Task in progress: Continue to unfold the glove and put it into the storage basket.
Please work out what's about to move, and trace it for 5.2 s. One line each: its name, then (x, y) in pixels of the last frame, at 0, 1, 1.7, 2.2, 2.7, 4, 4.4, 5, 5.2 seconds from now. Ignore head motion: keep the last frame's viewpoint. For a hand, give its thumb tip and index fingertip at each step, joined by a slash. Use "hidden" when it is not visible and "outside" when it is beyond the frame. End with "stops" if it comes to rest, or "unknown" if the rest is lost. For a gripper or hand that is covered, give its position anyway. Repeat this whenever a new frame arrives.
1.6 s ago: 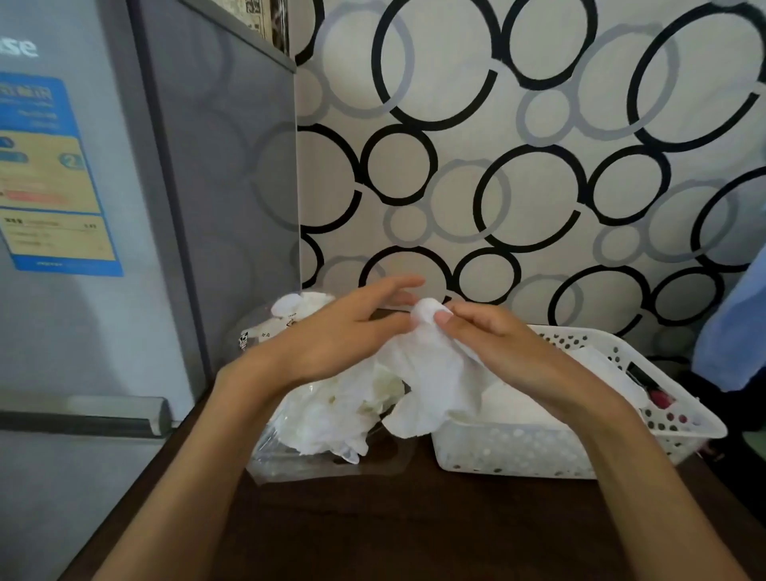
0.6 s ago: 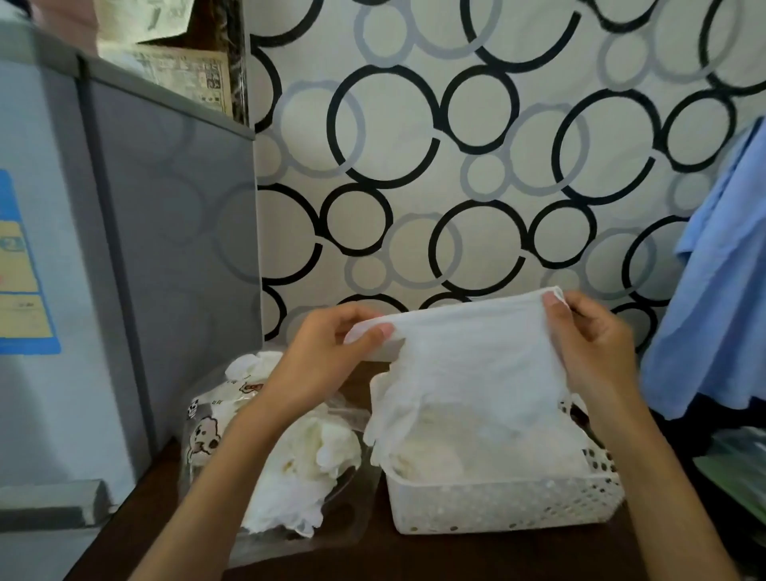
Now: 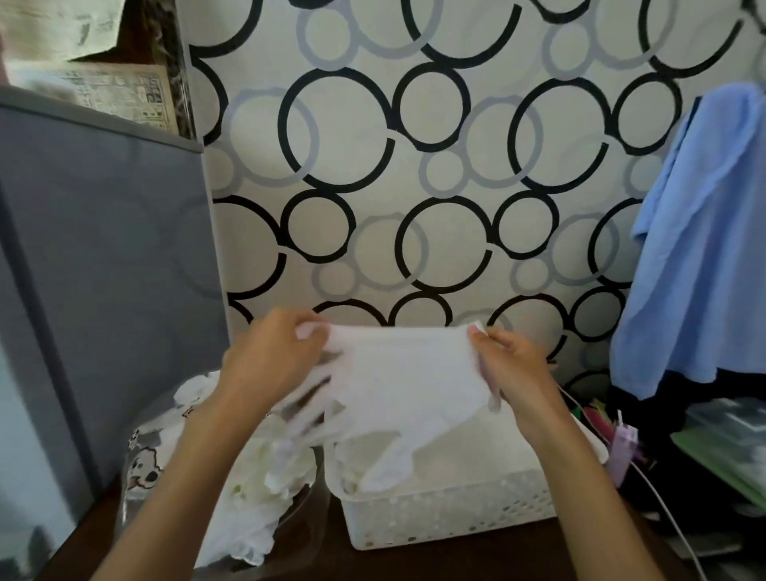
white fabric glove: (401, 386) (443, 429) (435, 440) (410, 459) stops
white fabric glove: hidden hidden hidden hidden hidden (271, 462) (262, 490) (281, 491) (289, 483)
left hand: (321, 318)/(332, 324) (387, 404)/(390, 399) (393, 444)/(389, 409) (277, 449)/(266, 416) (199, 430)/(205, 447) (273, 426)/(271, 419) (240, 575)/(250, 408) (245, 506)/(230, 362) (271, 445)/(299, 369)
right hand: (471, 322)/(467, 326) (522, 391)/(507, 363) (476, 440)/(455, 396) (420, 429)/(401, 412) (233, 511)/(223, 475) (250, 441)/(287, 402) (268, 434)/(280, 442) (281, 449)/(270, 449) (282, 453)/(273, 463)

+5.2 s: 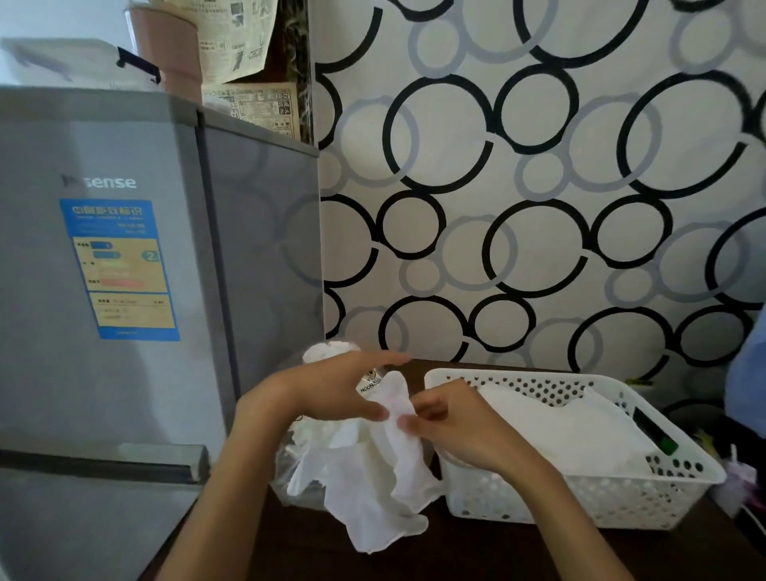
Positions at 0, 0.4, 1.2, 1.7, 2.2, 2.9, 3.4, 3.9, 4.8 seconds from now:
white fabric glove: (405, 443) (417, 408) (443, 365) (470, 369) (482, 369) (482, 375) (541, 316) (532, 402) (553, 416)
left hand: (392, 409)/(413, 350) (412, 365)/(418, 365) (424, 326)/(423, 343) (433, 351)/(446, 364) (484, 376)/(487, 352) (449, 342)/(457, 346) (469, 277)/(479, 281) (500, 362)/(494, 365) (517, 389)/(513, 388)
right hand: (399, 418)/(392, 424) (438, 386)/(426, 385) (489, 331)/(474, 333) (533, 335)/(513, 332) (546, 303)/(526, 301) (549, 314)/(541, 318) (598, 256)/(590, 264) (580, 364)/(584, 385) (591, 407)/(588, 371)

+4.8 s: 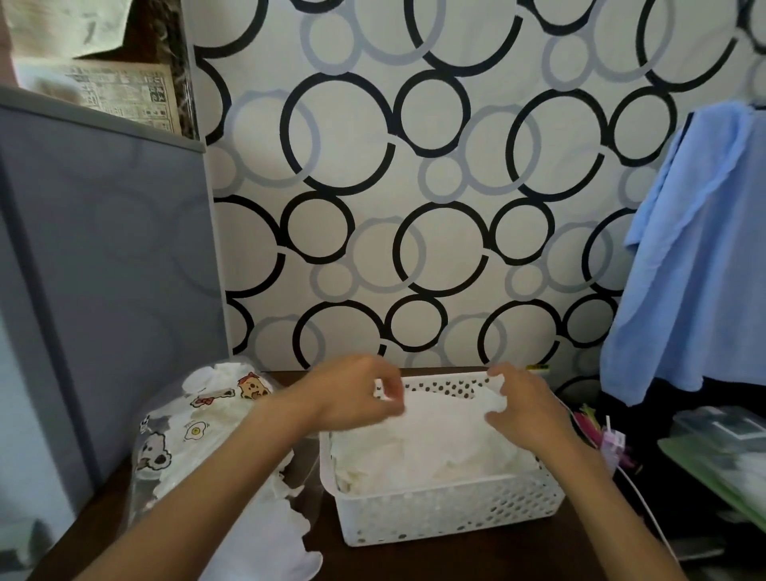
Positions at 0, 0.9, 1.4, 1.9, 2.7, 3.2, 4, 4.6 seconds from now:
white fabric glove: (433, 431) (427, 446) (359, 479) stops
white fabric glove: (269, 541) (269, 541) (269, 541) (243, 562) (304, 403) (347, 396) (318, 445) (340, 434)
left hand: (409, 400)/(407, 399) (386, 479)/(382, 460) (282, 438)/(288, 428) (242, 437)/(256, 417) (274, 356)/(280, 373) (278, 371)/(284, 343) (303, 397)/(311, 378) (325, 377)/(337, 323)
right hand: (484, 405)/(482, 370) (470, 459)/(453, 415) (366, 436)/(354, 411) (229, 501)/(220, 503) (319, 379)/(314, 375) (367, 354)/(353, 354) (320, 428)/(323, 368) (342, 394)/(327, 391)

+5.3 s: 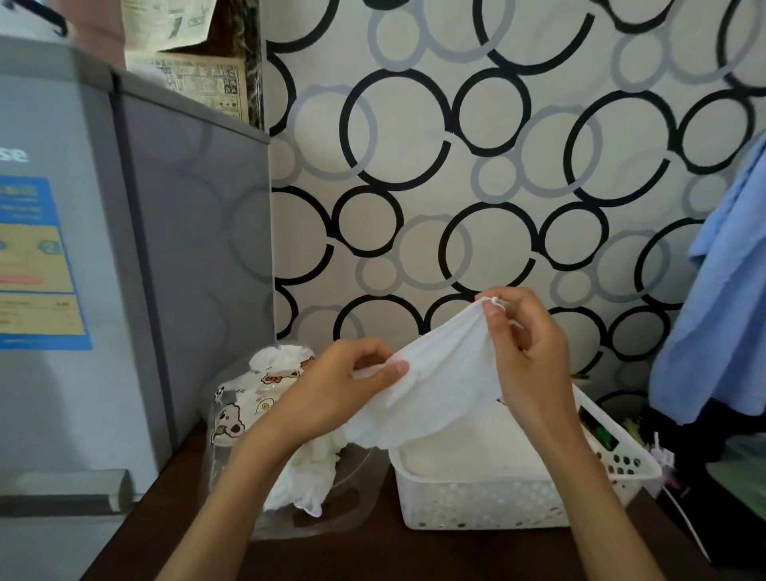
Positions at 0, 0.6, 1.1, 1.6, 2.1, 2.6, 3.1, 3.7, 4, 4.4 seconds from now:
white fabric glove: (437, 381) (458, 356) (440, 378) (484, 425) (488, 428) (525, 437) (485, 430) (497, 436) (488, 439) (488, 439)
left hand: (408, 361)/(410, 372) (443, 342)/(449, 342) (398, 312)/(397, 332) (471, 357)/(461, 341) (412, 379)/(430, 373) (498, 450)/(518, 436) (443, 388)/(459, 390) (469, 458)/(459, 405) (334, 416)/(336, 400) (276, 408)/(307, 411)
right hand: (491, 300)/(479, 299) (478, 247)/(465, 250) (504, 321)/(494, 317) (541, 383)/(537, 385) (559, 413)/(540, 384) (562, 409)/(542, 382) (551, 399)/(539, 363) (518, 460)/(519, 401) (510, 396)/(504, 364) (313, 464)/(308, 455)

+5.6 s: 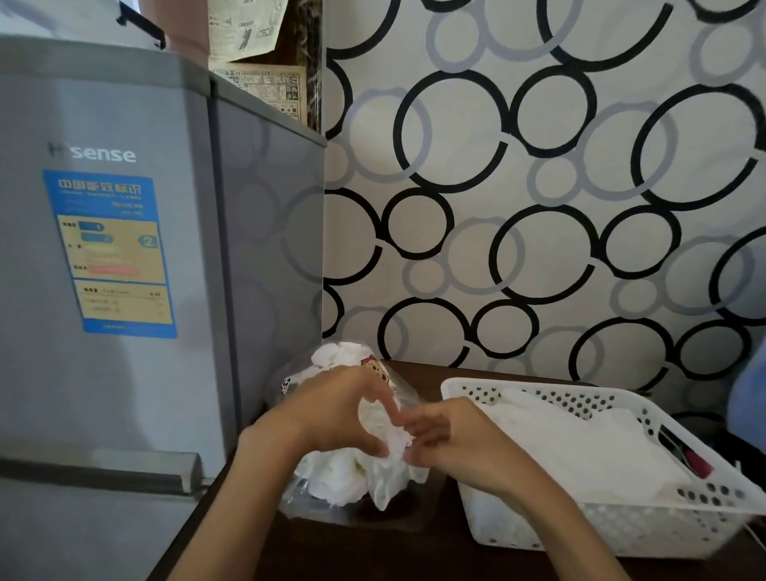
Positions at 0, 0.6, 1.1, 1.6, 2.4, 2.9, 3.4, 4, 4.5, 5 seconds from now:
white fabric glove: (389, 453) (435, 418) (463, 390) (495, 421) (603, 386) (609, 320) (553, 428) (603, 438) (596, 441) (594, 451)
left hand: (396, 449)/(402, 415) (369, 410)/(396, 397) (365, 417)/(390, 398) (429, 423)/(432, 371) (545, 344)/(553, 364) (501, 286)/(519, 301) (522, 377)/(516, 387) (565, 476)/(546, 460) (556, 369)/(546, 370) (553, 468)/(515, 404)
right hand: (400, 455)/(388, 416) (443, 375)/(435, 375) (492, 319)/(488, 319) (482, 371)/(480, 339) (657, 307)/(636, 323) (639, 248)/(623, 258) (613, 388)/(603, 399) (613, 414)/(608, 378) (608, 396)/(595, 373) (571, 469)/(568, 413)

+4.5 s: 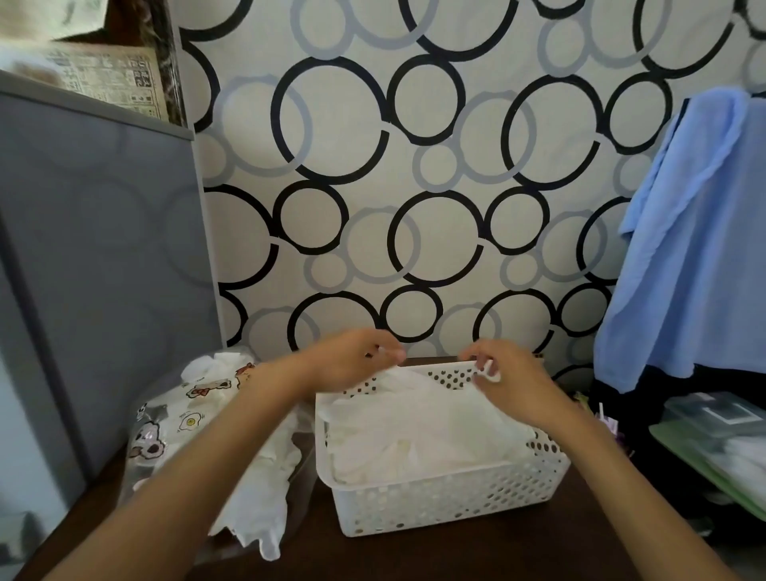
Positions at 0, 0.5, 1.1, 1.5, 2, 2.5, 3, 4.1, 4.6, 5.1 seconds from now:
white fabric glove: (419, 422) (427, 431) (379, 448) (379, 448) (379, 448) (379, 448) (379, 448) (379, 448) (379, 448) hidden
white fabric glove: (261, 497) (261, 497) (261, 497) (261, 497) (218, 482) (280, 430) (296, 411) (379, 349) (319, 313) (399, 418)
left hand: (408, 354)/(408, 354) (416, 448)/(393, 390) (341, 434)/(346, 430) (213, 468)/(214, 427) (200, 424)/(199, 425) (246, 435)/(271, 384) (264, 410)/(257, 387) (318, 311)/(331, 338) (225, 249)/(253, 272) (383, 350)/(377, 371)
right hand: (466, 370)/(455, 350) (438, 444)/(442, 390) (390, 471)/(379, 461) (289, 440)/(278, 434) (218, 442)/(222, 440) (280, 369)/(247, 381) (295, 358)/(302, 344) (408, 244)/(407, 268) (363, 223)/(368, 270) (462, 360)/(467, 387)

